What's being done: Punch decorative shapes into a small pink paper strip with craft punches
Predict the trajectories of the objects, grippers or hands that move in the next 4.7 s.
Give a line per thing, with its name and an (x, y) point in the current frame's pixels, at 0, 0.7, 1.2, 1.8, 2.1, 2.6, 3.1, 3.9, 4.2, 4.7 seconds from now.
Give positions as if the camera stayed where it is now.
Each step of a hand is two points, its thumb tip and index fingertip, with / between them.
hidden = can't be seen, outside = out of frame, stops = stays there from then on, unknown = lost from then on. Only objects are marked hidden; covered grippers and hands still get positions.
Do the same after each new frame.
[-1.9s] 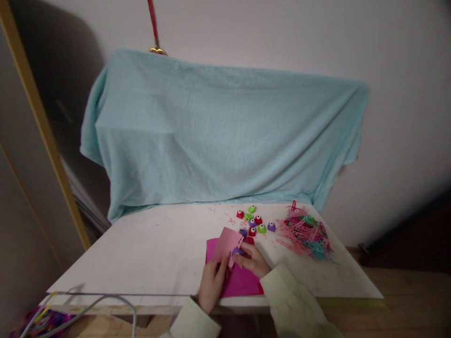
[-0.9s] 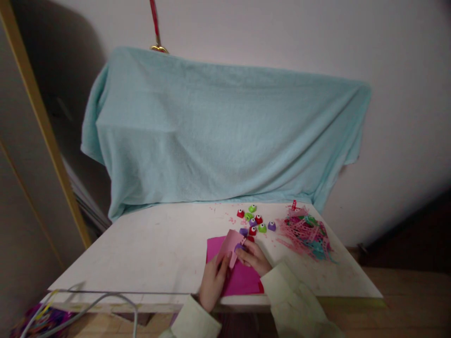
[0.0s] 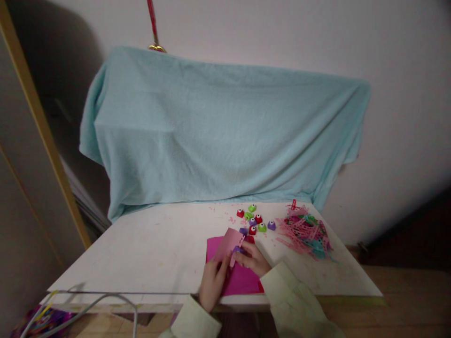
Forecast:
purple craft punch: (237, 251) (238, 250) (239, 249) (239, 251) (238, 251) (238, 250) (243, 248) (245, 244) (243, 246) (241, 246)
left hand: (229, 256)/(232, 274) (230, 255)/(233, 272) (230, 255)/(235, 268) (232, 257)/(235, 268) (232, 257)/(236, 264) (229, 255)/(232, 273) stops
right hand: (236, 255)/(234, 253) (236, 252)/(235, 253) (237, 251)/(234, 253) (238, 251)/(236, 256) (237, 252)/(236, 257) (237, 250)/(237, 255) (245, 238)/(243, 253) (251, 233)/(240, 252) (246, 237)/(241, 251) (243, 241)/(241, 248)

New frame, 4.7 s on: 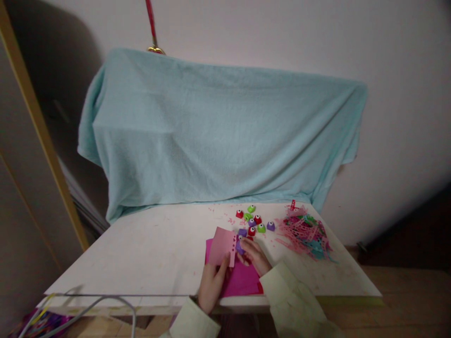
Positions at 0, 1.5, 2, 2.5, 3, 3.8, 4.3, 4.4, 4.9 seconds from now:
left hand: (229, 255)/(231, 274) (229, 256)/(231, 270) (230, 256)/(233, 273) (229, 256)/(232, 271) (228, 255)/(230, 272) (230, 256)/(232, 270) (229, 255)/(234, 260) (230, 255)/(234, 259) (229, 256)/(232, 247)
right hand: (242, 242)/(241, 248) (245, 238)/(241, 250) (242, 242)/(241, 248) (240, 244)/(239, 246) (239, 245)/(237, 248) (235, 253)/(236, 255) (234, 256)/(234, 256) stops

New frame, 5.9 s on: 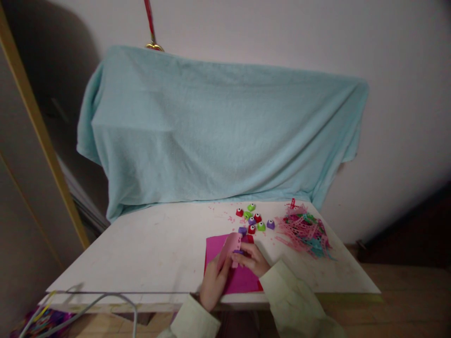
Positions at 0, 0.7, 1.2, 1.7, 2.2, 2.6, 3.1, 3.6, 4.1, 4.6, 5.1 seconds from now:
purple craft punch: (237, 253) (242, 246) (242, 245) (242, 245) (242, 244) (243, 237) stops
right hand: (235, 256)/(234, 259) (243, 241)/(243, 249) (244, 238)/(245, 248) (244, 238)/(244, 248) (244, 238)/(243, 246) (241, 243)/(242, 236) stops

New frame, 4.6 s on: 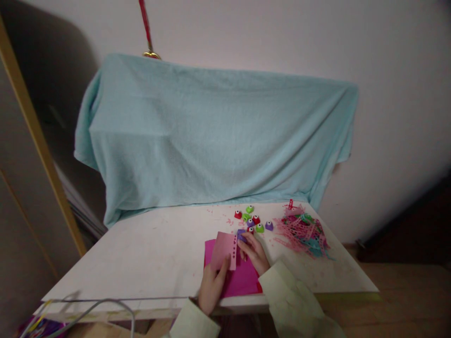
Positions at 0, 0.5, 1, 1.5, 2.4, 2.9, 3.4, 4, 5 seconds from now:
green craft punch: (259, 228) (259, 228) (259, 228) (259, 228) (259, 228) (259, 228) (262, 229) (263, 225) (235, 256)
left hand: (229, 257)/(234, 265) (229, 257)/(233, 266) (229, 257)/(233, 267) (229, 257)/(233, 269) (228, 257)/(231, 272) (229, 257)/(230, 274) (228, 258)/(230, 275) (228, 258)/(230, 273) (227, 257)/(230, 266)
right hand: (241, 242)/(241, 240) (240, 242)/(239, 241) (240, 244)/(239, 240) (240, 244)/(239, 240) (240, 242)/(239, 240) (249, 236)/(248, 237) (260, 232)/(260, 226) (259, 227)/(262, 221) (237, 257)/(234, 256)

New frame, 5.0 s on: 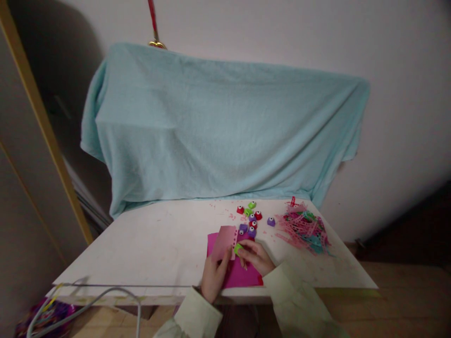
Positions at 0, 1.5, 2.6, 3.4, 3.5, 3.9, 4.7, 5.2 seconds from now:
green craft punch: (238, 249) (238, 254) (240, 254) (241, 246) (242, 244) (247, 241) (266, 223) (270, 222)
right hand: (240, 250)/(237, 250) (235, 261)/(233, 254) (237, 258)/(236, 261) (242, 247)/(239, 248) (245, 243)/(241, 245) (254, 234)/(242, 244) (271, 219)/(268, 221) (275, 221)/(273, 220)

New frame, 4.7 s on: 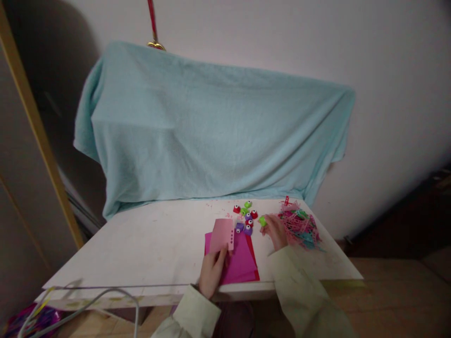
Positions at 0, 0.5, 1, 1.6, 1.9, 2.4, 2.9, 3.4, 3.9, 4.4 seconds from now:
small pink paper strip: (223, 235) (222, 234) (218, 227) (230, 197) (231, 199) (230, 199) (231, 201) (233, 205) stops
green craft punch: (262, 221) (266, 220) (276, 221) (251, 206) (245, 204) (242, 210) stops
left hand: (227, 246)/(230, 262) (226, 246)/(231, 262) (225, 241)/(228, 257) (232, 206)/(232, 219) (233, 208)/(234, 218) (233, 210)/(233, 221) stops
right hand: (266, 217)/(263, 219) (271, 218)/(268, 218) (283, 219)/(276, 221) (254, 209)/(251, 206) (249, 204)/(247, 203) (246, 208)/(243, 209) (244, 210)/(243, 210) (240, 215)/(239, 213) stops

